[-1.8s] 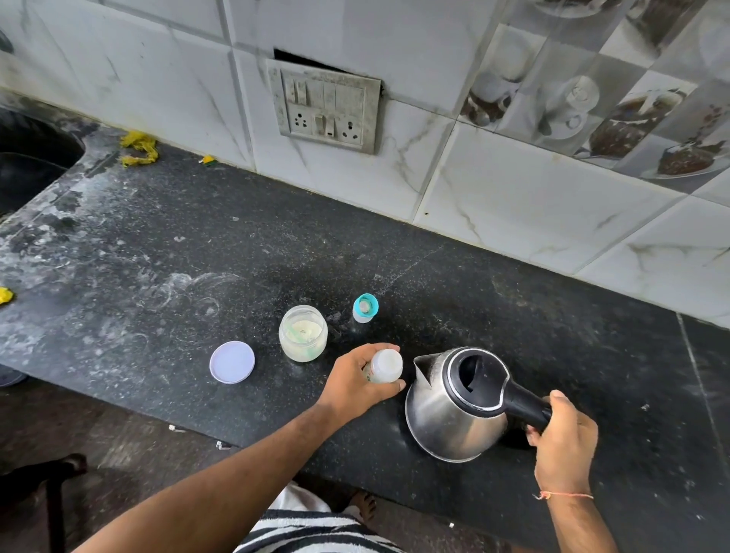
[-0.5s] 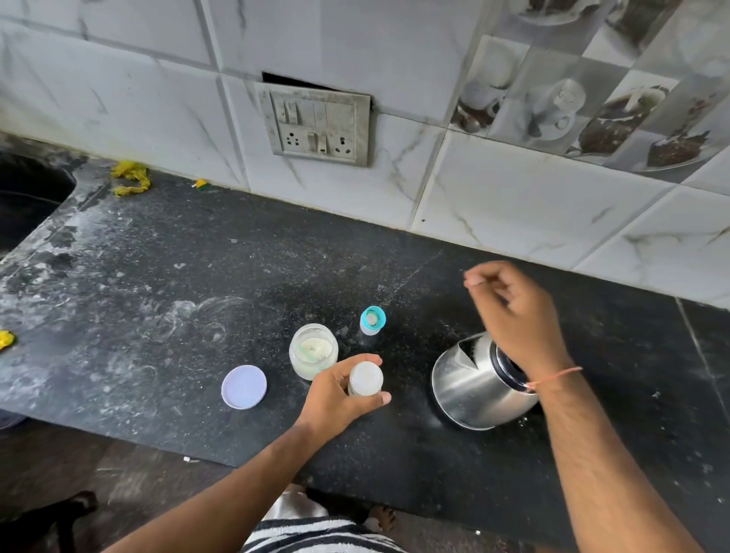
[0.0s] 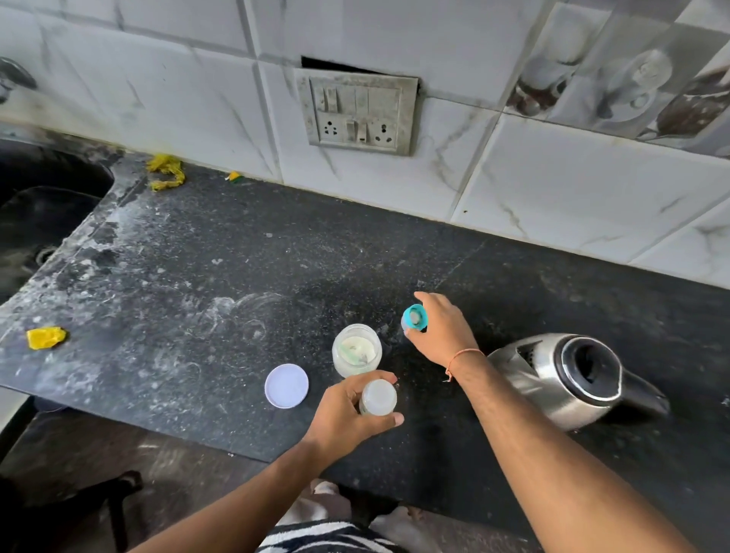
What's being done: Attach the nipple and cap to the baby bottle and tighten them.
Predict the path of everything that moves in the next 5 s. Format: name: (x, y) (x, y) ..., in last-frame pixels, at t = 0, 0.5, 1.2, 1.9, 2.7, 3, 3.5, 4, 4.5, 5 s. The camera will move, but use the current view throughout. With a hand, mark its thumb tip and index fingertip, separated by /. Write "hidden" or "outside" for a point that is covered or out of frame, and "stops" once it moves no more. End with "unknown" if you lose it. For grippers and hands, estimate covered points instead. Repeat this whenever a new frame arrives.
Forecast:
baby bottle: (378, 398) (379, 400) (413, 404) (412, 405) (414, 406) (413, 406) (414, 405) (415, 403) (419, 403) (419, 408)
bottle nipple with teal ring: (415, 317) (421, 317) (445, 355) (422, 398) (424, 400) (424, 401) (422, 402) (426, 400) (429, 399) (430, 405)
left hand: (401, 416)/(391, 378) (401, 419)/(394, 382) (434, 426)/(428, 382) (428, 424)/(430, 388) (423, 423)/(432, 390) (428, 427)/(433, 389) (428, 425)/(428, 386) (429, 426)/(427, 392) (427, 418)/(416, 398) (425, 427)/(431, 391)
right hand: (407, 331)/(418, 294) (415, 327)/(424, 296) (431, 366)/(447, 349) (414, 415)/(426, 376) (402, 413)/(435, 390) (423, 417)/(425, 378) (416, 416)/(427, 382) (417, 414)/(431, 382) (416, 409)/(436, 377) (420, 417)/(434, 382)

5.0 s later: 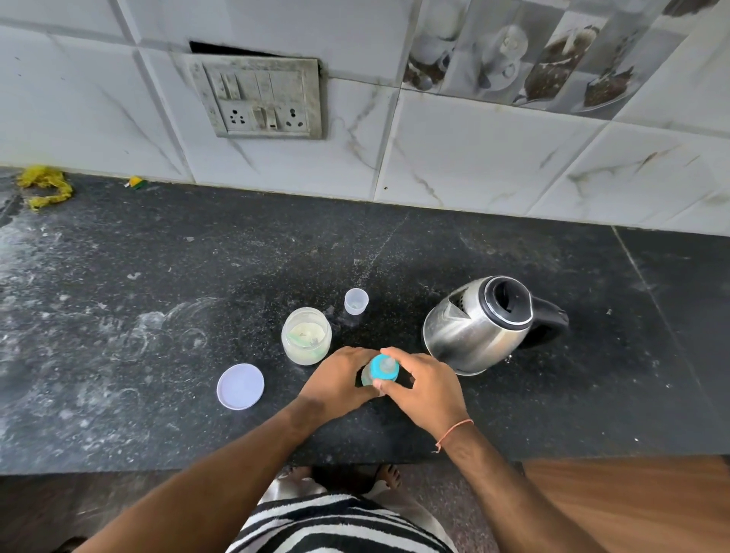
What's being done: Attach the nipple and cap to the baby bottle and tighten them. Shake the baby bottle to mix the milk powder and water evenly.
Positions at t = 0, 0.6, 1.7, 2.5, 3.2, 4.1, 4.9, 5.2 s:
baby bottle: (375, 374) (376, 374) (358, 384) (356, 388) (355, 387) (400, 342) (394, 321) (378, 342)
bottle nipple with teal ring: (384, 367) (386, 366) (366, 377) (364, 380) (363, 379) (432, 326) (425, 303) (401, 314)
clear plastic bottle cap: (356, 301) (356, 301) (356, 301) (393, 358) (362, 377) (446, 321) (437, 296) (411, 303)
left hand: (384, 389)/(384, 356) (384, 388)/(383, 362) (373, 399)/(362, 365) (370, 403)/(361, 369) (368, 403)/(360, 373) (379, 410)/(361, 348) (344, 400)/(350, 379) (343, 399)/(348, 379)
right hand: (378, 380)/(385, 346) (381, 380)/(382, 346) (356, 323)/(370, 287) (390, 376)/(389, 347) (356, 393)/(360, 358) (405, 332)/(407, 327) (387, 310)/(386, 316) (371, 323)/(376, 330)

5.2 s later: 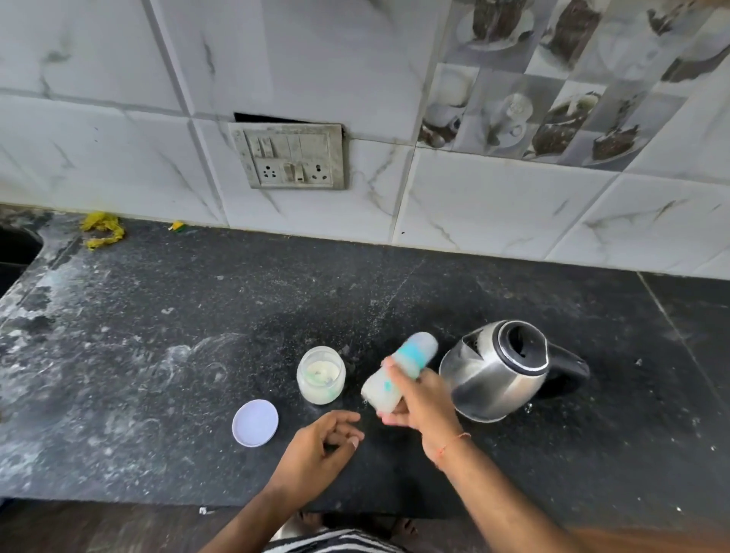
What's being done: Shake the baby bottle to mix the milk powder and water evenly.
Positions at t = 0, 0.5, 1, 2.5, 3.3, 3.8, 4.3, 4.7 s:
baby bottle: (389, 384) (393, 373) (394, 373) (395, 401) (397, 426) (399, 413) (379, 413) (368, 443)
bottle nipple with teal ring: (412, 357) (417, 344) (420, 346) (396, 361) (399, 385) (402, 375) (386, 376) (362, 404)
clear plastic bottle cap: (421, 347) (426, 333) (430, 335) (397, 344) (399, 368) (404, 360) (390, 361) (360, 388)
left hand: (353, 443)/(358, 422) (353, 433)/(361, 416) (334, 439)/(359, 417) (373, 487)/(364, 425) (385, 509)/(358, 433) (385, 506)/(359, 433) (377, 512)/(360, 436) (374, 513)/(360, 438)
right hand: (381, 365)/(388, 372) (381, 359)/(390, 363) (372, 370)/(392, 372) (377, 386)/(393, 378) (383, 410)/(396, 403) (384, 404)/(399, 395) (363, 406)/(377, 397) (356, 403)/(365, 398)

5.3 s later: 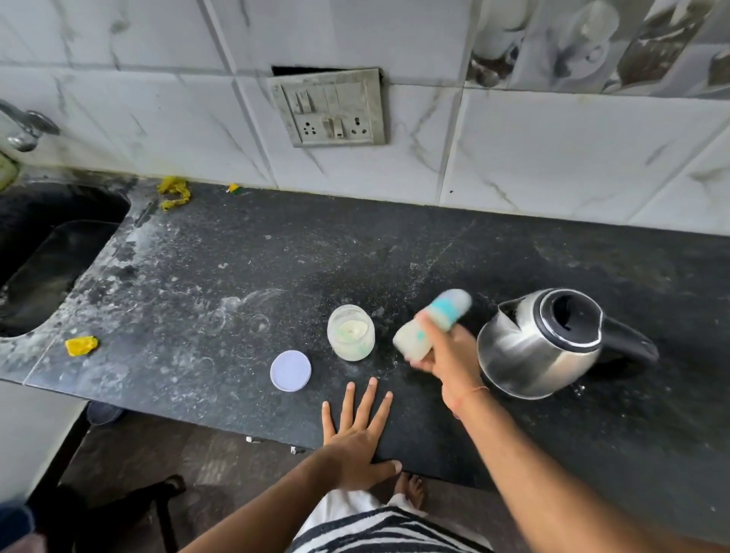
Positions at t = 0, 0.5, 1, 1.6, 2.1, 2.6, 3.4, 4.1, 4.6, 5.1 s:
baby bottle: (419, 335) (402, 343) (400, 338) (408, 362) (400, 356) (404, 392) (399, 371) (405, 351) (362, 368) (383, 364)
bottle nipple with teal ring: (445, 310) (414, 309) (408, 303) (396, 323) (383, 330) (393, 346) (413, 333) (434, 326) (373, 328) (398, 326)
clear plastic bottle cap: (455, 302) (419, 296) (413, 292) (391, 306) (376, 318) (387, 330) (420, 316) (446, 317) (377, 313) (405, 312)
left hand: (400, 466)/(390, 392) (396, 466)/(389, 392) (394, 466)/(389, 391) (376, 371)/(397, 354) (419, 338)/(436, 337) (420, 362)/(435, 361) (377, 390)/(384, 351) (357, 428)/(379, 430) (371, 434)/(388, 427) (376, 441)/(388, 433)
right hand: (405, 325)/(412, 327) (391, 324)/(400, 324) (390, 320)/(399, 318) (382, 364)/(390, 343) (387, 386)/(389, 374) (379, 396)/(385, 391) (378, 366)/(438, 297) (395, 333)/(437, 309) (345, 339)/(390, 303) (380, 325)/(423, 306)

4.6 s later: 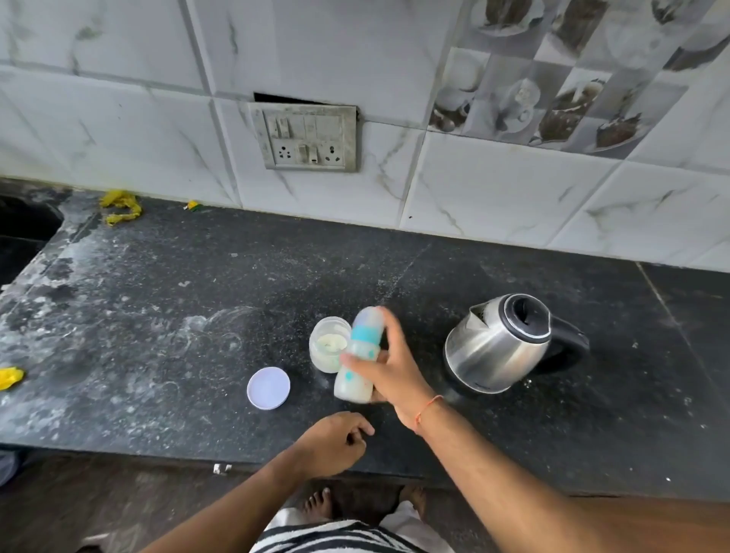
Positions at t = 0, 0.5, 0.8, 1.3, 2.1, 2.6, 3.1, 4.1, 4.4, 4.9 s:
baby bottle: (357, 373) (376, 368) (365, 408) (365, 391) (382, 380) (402, 353) (404, 345) (405, 355) (379, 422) (378, 383)
bottle nipple with teal ring: (366, 334) (388, 332) (358, 369) (366, 353) (405, 351) (432, 334) (433, 327) (427, 328) (368, 381) (396, 351)
clear plastic bottle cap: (370, 320) (394, 319) (356, 353) (366, 338) (413, 341) (442, 329) (443, 321) (436, 318) (364, 364) (402, 339)
left hand: (357, 443)/(372, 435) (363, 450)/(373, 441) (364, 454)/(375, 440) (363, 452)/(374, 441) (360, 456)/(369, 441) (361, 451)/(371, 438) (363, 455)/(371, 440) (365, 457)/(370, 446) (367, 446)/(372, 440) (370, 402)/(369, 397)
right hand: (343, 345)/(378, 312) (374, 330)/(406, 313) (369, 333)/(396, 320) (367, 332)/(396, 317) (383, 350)/(415, 339) (398, 334)/(425, 324) (393, 329)/(424, 319) (395, 334)/(425, 317) (371, 350)/(399, 328) (362, 357)/(403, 335)

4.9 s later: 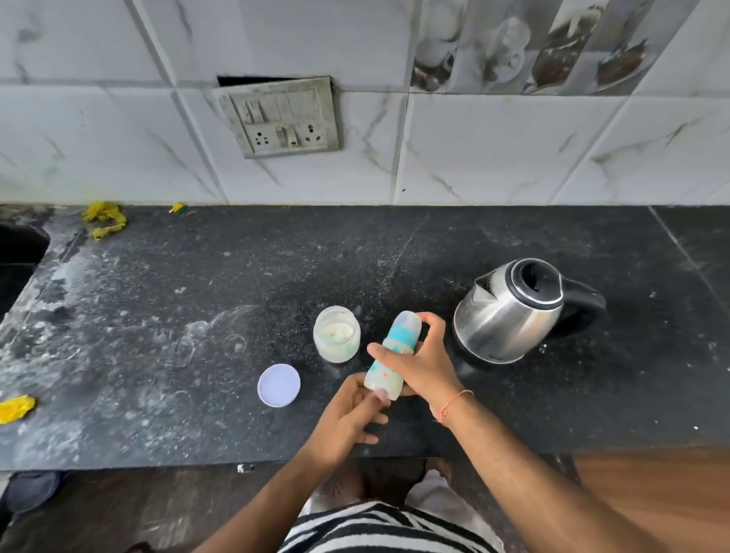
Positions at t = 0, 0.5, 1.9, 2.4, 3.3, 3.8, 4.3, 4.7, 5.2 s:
baby bottle: (388, 369) (382, 374) (382, 375) (374, 382) (417, 334) (393, 343) (398, 330) (377, 354) (384, 360)
bottle nipple with teal ring: (403, 335) (393, 335) (397, 339) (387, 346) (450, 322) (423, 325) (429, 312) (394, 319) (399, 323)
clear plastic bottle cap: (407, 323) (398, 320) (403, 327) (392, 333) (462, 319) (434, 319) (439, 305) (402, 307) (406, 310)
left hand: (381, 390)/(380, 384) (369, 378)/(396, 404) (363, 407)/(359, 460) (367, 408)/(356, 459) (373, 402)/(359, 458) (369, 408)/(355, 460) stops
right hand: (367, 346)/(408, 318) (380, 364)/(403, 305) (389, 331)/(410, 316) (376, 344)/(400, 317) (418, 321)/(444, 308) (389, 331)/(418, 313) (396, 312)/(424, 297) (384, 317)/(410, 293) (395, 319)/(423, 300)

